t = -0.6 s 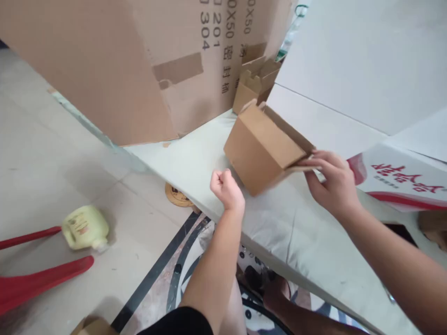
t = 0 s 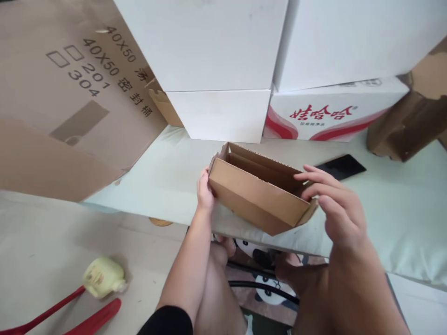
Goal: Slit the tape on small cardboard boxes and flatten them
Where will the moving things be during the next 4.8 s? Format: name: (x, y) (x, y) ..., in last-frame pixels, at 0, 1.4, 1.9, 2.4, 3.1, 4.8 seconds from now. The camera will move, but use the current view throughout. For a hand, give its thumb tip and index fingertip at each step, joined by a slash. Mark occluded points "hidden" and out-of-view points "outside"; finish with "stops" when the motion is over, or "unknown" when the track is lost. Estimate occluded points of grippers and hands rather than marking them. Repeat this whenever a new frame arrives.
small brown cardboard box: (260, 189) (300, 186) (301, 183) (298, 180) (284, 185) (283, 193)
left hand: (204, 170)/(214, 168) (254, 184)/(250, 187) (258, 183)/(268, 174) (258, 175)/(262, 169) (253, 168)/(238, 147) unknown
right hand: (310, 194)/(300, 205) (339, 195)/(332, 173) (344, 181)/(338, 167) (315, 185)/(317, 170) (315, 210)/(333, 174) (318, 197)/(311, 177)

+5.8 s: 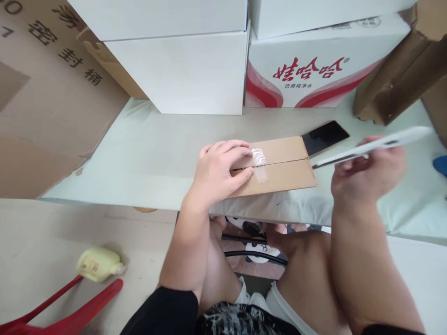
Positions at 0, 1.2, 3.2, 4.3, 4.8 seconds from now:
white utility knife: (374, 146) (320, 171) hidden hidden (305, 184)
left hand: (249, 168)/(252, 158) (251, 169)/(253, 159) (249, 170)/(252, 159) (214, 143)/(198, 167) (211, 142)/(204, 159)
right hand: (362, 147)/(357, 145) (279, 166)/(281, 170) unknown

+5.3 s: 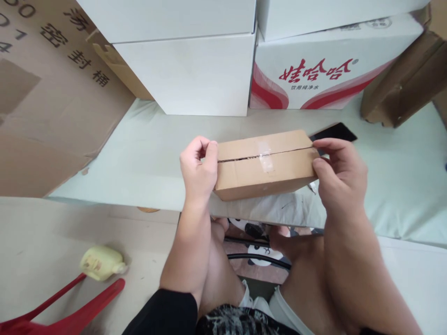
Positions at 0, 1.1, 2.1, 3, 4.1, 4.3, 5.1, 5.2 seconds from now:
right hand: (315, 160)/(313, 145) (310, 160)/(305, 155) (307, 166)/(302, 158) stops

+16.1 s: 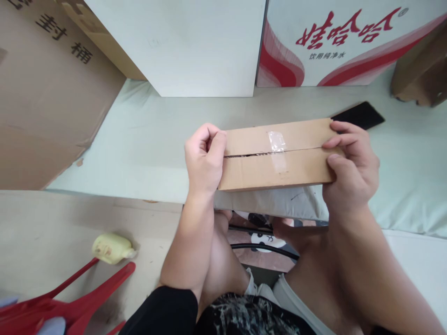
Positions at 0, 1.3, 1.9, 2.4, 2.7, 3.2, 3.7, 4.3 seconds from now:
white utility knife: hidden hidden hidden hidden (441, 159) (407, 136) (404, 153) (397, 173)
left hand: (223, 130)/(218, 151) (224, 148)/(234, 144) (222, 147)/(234, 143) (232, 156)/(256, 156) (253, 161)/(265, 159) (262, 161)/(271, 153) stops
right hand: (326, 162)/(320, 151) (360, 142)/(361, 136) (314, 170)/(319, 163) unknown

